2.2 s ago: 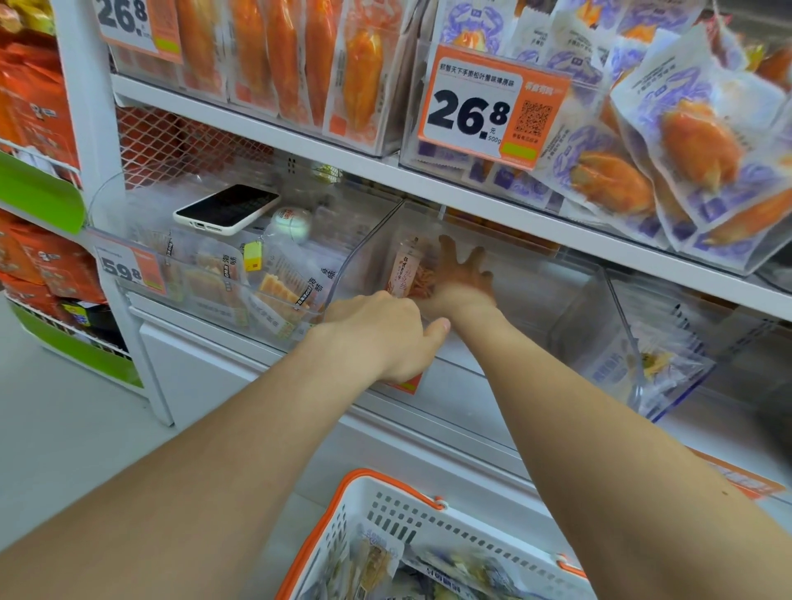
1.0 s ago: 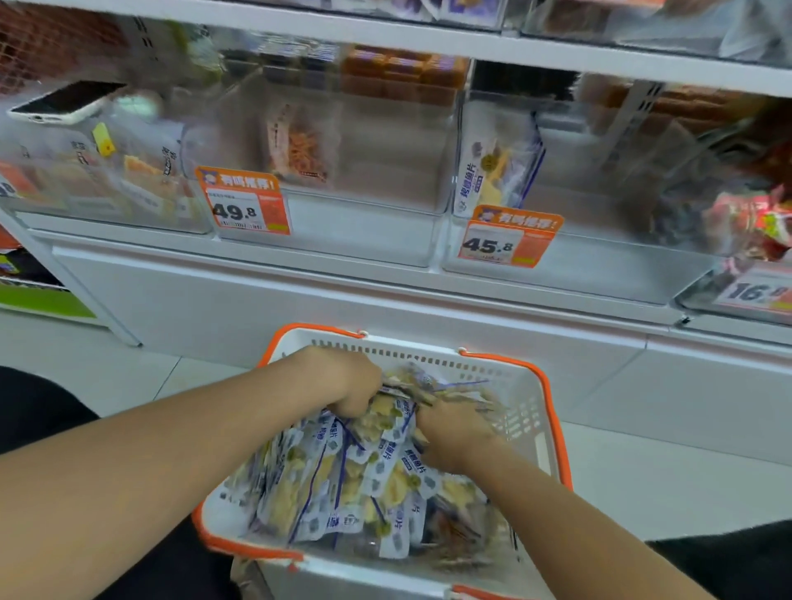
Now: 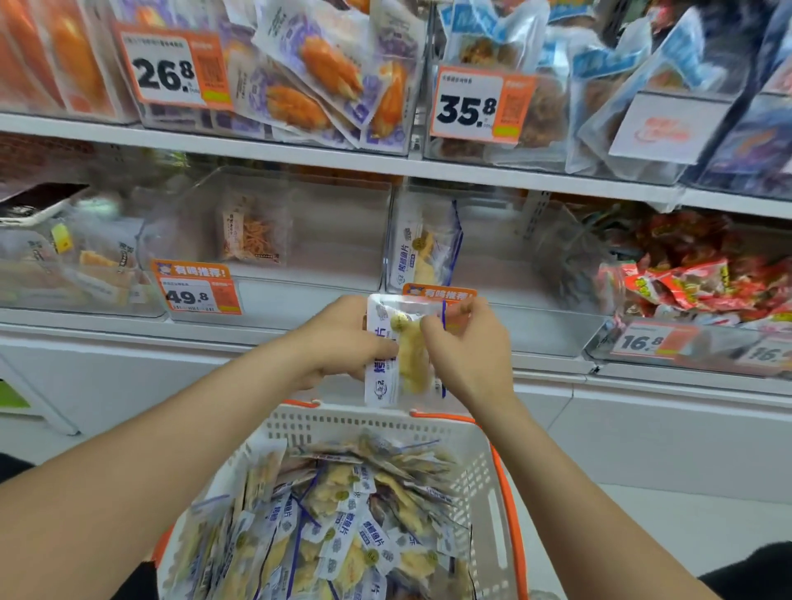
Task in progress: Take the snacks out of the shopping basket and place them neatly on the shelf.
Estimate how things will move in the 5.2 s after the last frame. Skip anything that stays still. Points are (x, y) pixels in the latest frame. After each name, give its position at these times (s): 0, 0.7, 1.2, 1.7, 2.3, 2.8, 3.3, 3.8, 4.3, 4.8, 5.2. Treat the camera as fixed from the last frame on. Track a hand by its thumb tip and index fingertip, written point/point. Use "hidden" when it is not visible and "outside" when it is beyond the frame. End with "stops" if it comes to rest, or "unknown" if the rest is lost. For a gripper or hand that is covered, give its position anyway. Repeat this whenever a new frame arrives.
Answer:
white and blue fish fillet packet: (403, 351) (448, 236) (424, 257) (424, 259) (426, 256) (425, 268) stops
white and blue fish fillet packet: hidden hidden hidden hidden hidden hidden hidden hidden (385, 437) (417, 373) (466, 257)
left hand: (391, 350)/(407, 333) (368, 296)/(378, 274) (428, 304)/(393, 258) (425, 264)/(401, 261) (431, 270)/(405, 247) (434, 344)/(409, 342) (388, 447)/(373, 446) (339, 424)/(337, 432) (396, 451)/(379, 404) (395, 337)/(396, 345) (390, 252)/(396, 234)
right hand: (434, 315)/(442, 320) (475, 234)/(474, 230) (442, 263)/(450, 261) (444, 265)/(462, 268) (439, 276)/(460, 274) (475, 251)/(466, 260) (428, 455)/(422, 455) (397, 477)/(376, 469) (401, 402)/(403, 409) (446, 330)/(456, 342) (485, 255)/(478, 278)

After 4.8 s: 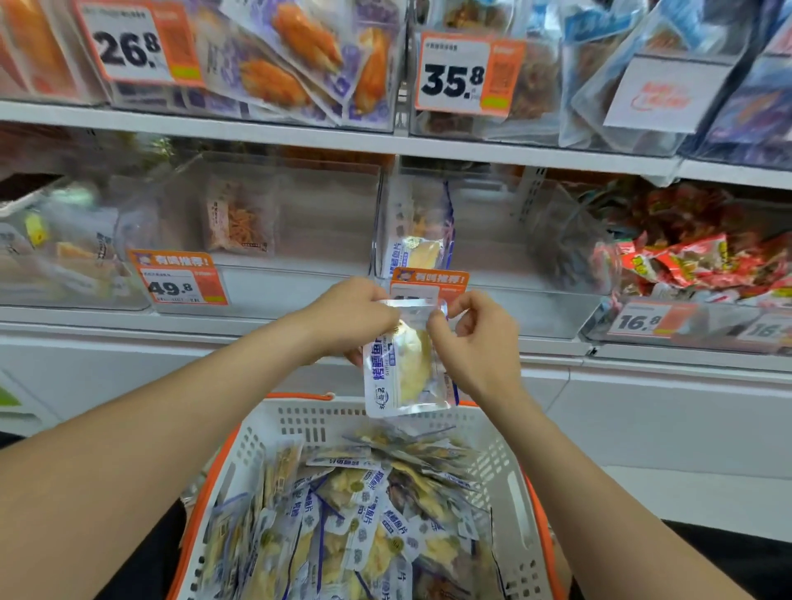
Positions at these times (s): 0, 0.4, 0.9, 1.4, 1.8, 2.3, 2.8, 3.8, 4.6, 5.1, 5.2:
white and blue fish fillet packet: (408, 359) (456, 236) (426, 239) (418, 254) (417, 250) (412, 237) (413, 237) (415, 242) stops
left hand: (385, 323)/(387, 331) (376, 234)/(382, 215) (387, 292)/(383, 282) (395, 300)/(388, 285) (395, 299)/(388, 284) (389, 297)/(382, 285) (389, 301)/(383, 277) (395, 293)/(385, 263) (361, 461)/(345, 461) (355, 462)/(349, 468) (355, 463)/(357, 463)
right hand: (437, 314)/(447, 326) (476, 235)/(469, 259) (440, 252)/(449, 254) (435, 280)/(451, 272) (419, 273)/(445, 261) (412, 258)/(440, 226) (417, 251)/(460, 215) (431, 237)/(454, 252) (420, 480)/(427, 488) (385, 529)/(398, 535) (400, 523)/(404, 525)

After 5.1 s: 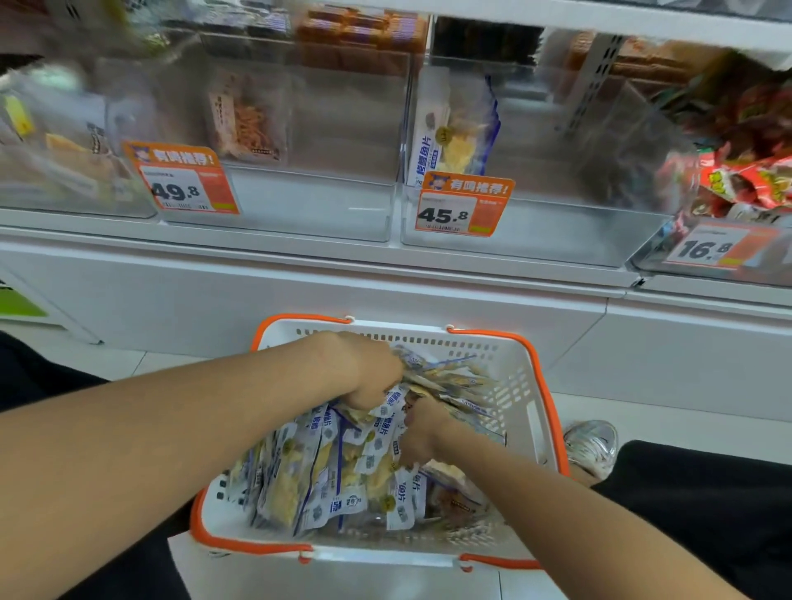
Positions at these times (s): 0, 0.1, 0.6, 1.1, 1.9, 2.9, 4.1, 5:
white and blue fish fillet packet: hidden (405, 458) (429, 342) (455, 176) (466, 135) (463, 145) stops
left hand: (375, 384)/(368, 389) (376, 384)/(377, 385) (420, 304)/(417, 318) (411, 153)/(417, 177) (438, 156)/(410, 94) (473, 161)/(426, 97) (377, 381)/(379, 389) (410, 296)/(416, 296)
right hand: (403, 447)/(415, 453) (418, 442)/(422, 444) (442, 296)/(442, 275) (477, 208)/(474, 190) (489, 159)/(497, 147) (470, 168)/(497, 169) (463, 377)/(461, 377) (457, 327)/(461, 339)

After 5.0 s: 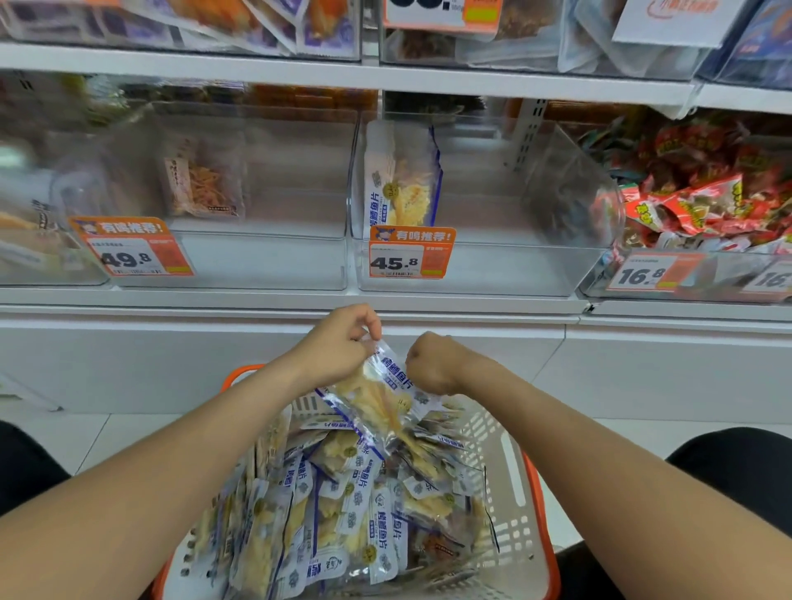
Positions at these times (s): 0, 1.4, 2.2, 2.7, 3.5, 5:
white and blue fish fillet packet: (375, 396) (428, 165) (400, 203) stops
left hand: (371, 342)/(375, 342) (387, 257)/(381, 227) (372, 223)/(379, 228) (376, 239)/(363, 214) (371, 411)/(384, 407) (340, 220)/(361, 227)
right hand: (419, 368)/(423, 380) (463, 158)/(463, 158) (431, 204)/(433, 203) (439, 194)/(444, 209) (443, 395)/(440, 392) (460, 243)/(453, 242)

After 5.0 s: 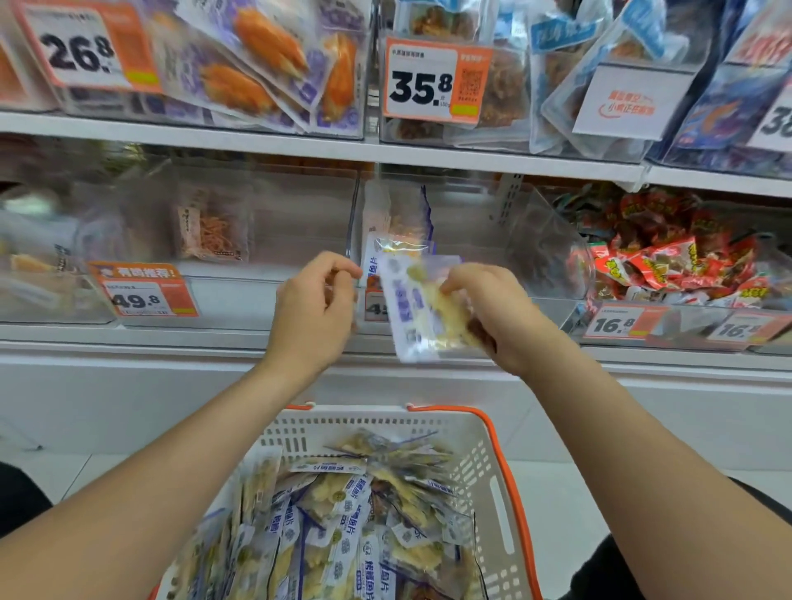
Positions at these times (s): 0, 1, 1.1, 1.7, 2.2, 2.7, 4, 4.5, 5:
white and blue fish fillet packet: (431, 307) (398, 261) (398, 261) (394, 256) (398, 259) (398, 259) (398, 259) (398, 259) hidden
white and blue fish fillet packet: hidden hidden hidden hidden hidden hidden (395, 378) (397, 347) (419, 258)
left hand: (340, 271)/(359, 278) (372, 301)/(366, 287) (374, 302)/(368, 285) (369, 310)/(370, 278) (389, 377)/(388, 377) (349, 469)/(346, 479) (377, 356)/(389, 351) (388, 287)/(401, 290) (379, 237)/(387, 234)
right hand: (448, 294)/(442, 293) (423, 282)/(434, 280) (421, 283)/(438, 283) (414, 281)/(433, 278) (462, 249)/(457, 252) (439, 419)/(443, 417) (413, 364)/(415, 388) (433, 317)/(435, 329) (437, 262)/(434, 267)

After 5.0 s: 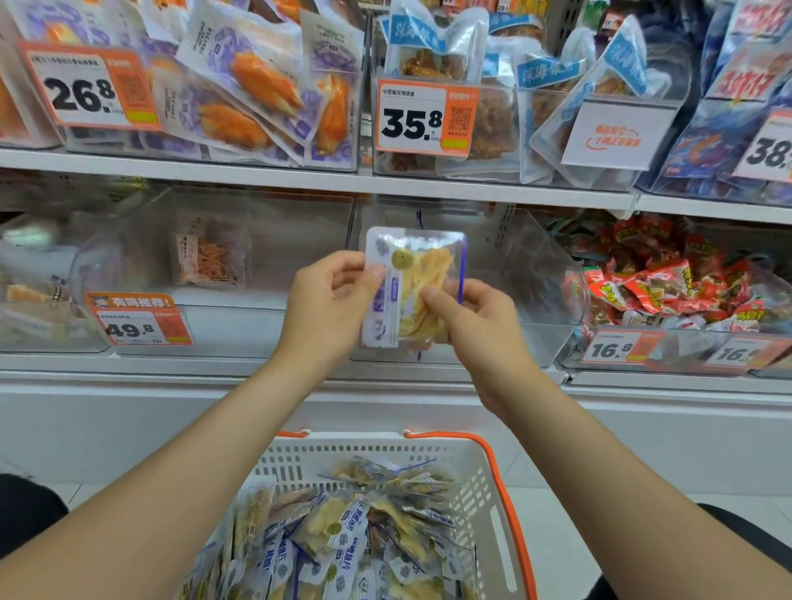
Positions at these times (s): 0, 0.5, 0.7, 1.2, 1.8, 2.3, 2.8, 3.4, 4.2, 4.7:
white and blue fish fillet packet: (412, 288) (421, 257) (394, 295) stops
white and blue fish fillet packet: hidden hidden hidden hidden hidden hidden (408, 441) (463, 358) (454, 246) (446, 243)
left hand: (372, 268)/(380, 265) (367, 328)/(370, 308) (366, 324)/(367, 307) (368, 328)/(375, 301) (370, 500)/(352, 507) (350, 491)/(345, 505) (397, 406)/(411, 420) (393, 347)/(413, 324) (473, 313)/(422, 313) (475, 325)/(419, 317)
right hand: (430, 292)/(428, 296) (441, 269)/(437, 264) (419, 290)/(428, 306) (451, 266)/(442, 275) (440, 479)/(440, 483) (434, 471)/(437, 479) (455, 425)/(450, 436) (493, 346)/(484, 355) (482, 237)/(488, 233) (479, 234)/(480, 242)

